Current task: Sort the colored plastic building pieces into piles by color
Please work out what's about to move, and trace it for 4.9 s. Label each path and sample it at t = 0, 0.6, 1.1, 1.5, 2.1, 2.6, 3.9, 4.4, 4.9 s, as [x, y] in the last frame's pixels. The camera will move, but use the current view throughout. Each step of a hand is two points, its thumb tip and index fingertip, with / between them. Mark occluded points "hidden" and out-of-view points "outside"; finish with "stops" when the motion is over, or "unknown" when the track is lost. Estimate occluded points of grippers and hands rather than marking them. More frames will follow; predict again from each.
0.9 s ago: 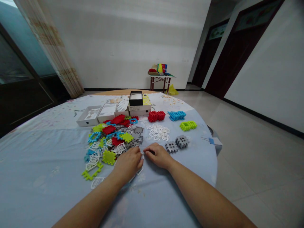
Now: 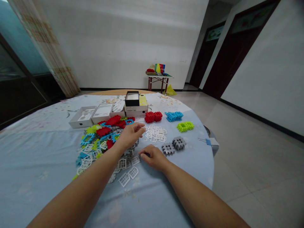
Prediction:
white lattice window piece: [124, 180] [124, 179] [125, 178] [129, 151] [139, 125] hidden hidden hidden hidden
solid lime green tile: [122, 139] [122, 139] [122, 139] [122, 139] [122, 139] [122, 139] [146, 127] [186, 119] [188, 123]
left hand: [146, 129]/[146, 127] [127, 179]/[128, 175] [123, 184]/[122, 178] [132, 154]/[130, 157] [141, 127]/[141, 124] [125, 147]/[124, 145] [145, 132]/[144, 121] [188, 123]/[183, 117] [180, 113]/[174, 110]

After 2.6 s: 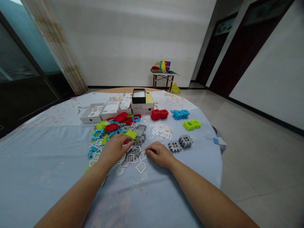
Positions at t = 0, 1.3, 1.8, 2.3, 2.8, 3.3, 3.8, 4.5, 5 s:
solid lime green tile: [131, 134] [153, 124] [193, 118] [195, 121] stops
left hand: [133, 143]/[132, 141] [152, 129]/[151, 118] [195, 121]/[190, 115] [187, 111]/[181, 108] [164, 112]/[162, 112] [200, 125]/[195, 123] [183, 115]/[180, 112] [129, 132]/[130, 128] [131, 135]/[128, 125]

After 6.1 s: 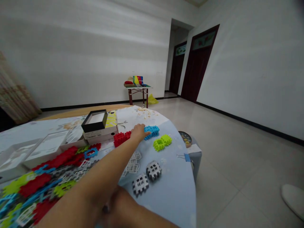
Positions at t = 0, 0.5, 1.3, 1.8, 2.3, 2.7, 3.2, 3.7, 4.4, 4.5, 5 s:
solid lime green square tile: outside outside outside outside outside outside outside outside [76, 200] [78, 197] [137, 144]
left hand: [150, 132]/[145, 127] [149, 133]/[145, 128] [109, 143]/[110, 137] unknown
right hand: [96, 216]/[87, 213] [92, 219]/[86, 211] [97, 215]/[90, 215] [121, 173]/[116, 170] [154, 140]/[152, 139] [152, 139]/[149, 137] [69, 223]/[57, 224] outside [86, 197]/[90, 184] [76, 205]/[89, 186] [137, 149]/[140, 141]

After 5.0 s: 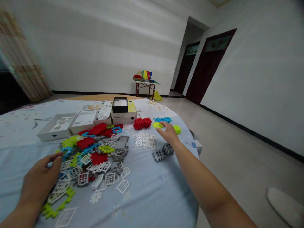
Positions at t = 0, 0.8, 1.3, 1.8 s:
solid lime green square tile: [158, 125] [171, 130] [169, 133] [169, 133]
right hand: [157, 130]/[159, 124] [164, 129]/[163, 127] [125, 160]/[120, 154] [110, 161]/[106, 159]

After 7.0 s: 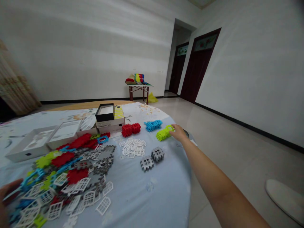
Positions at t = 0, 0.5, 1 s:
lime green window tile: [170, 128] [165, 130] [161, 135]
right hand: [171, 131]/[171, 125] [167, 128]/[167, 124] [115, 161]/[111, 157]

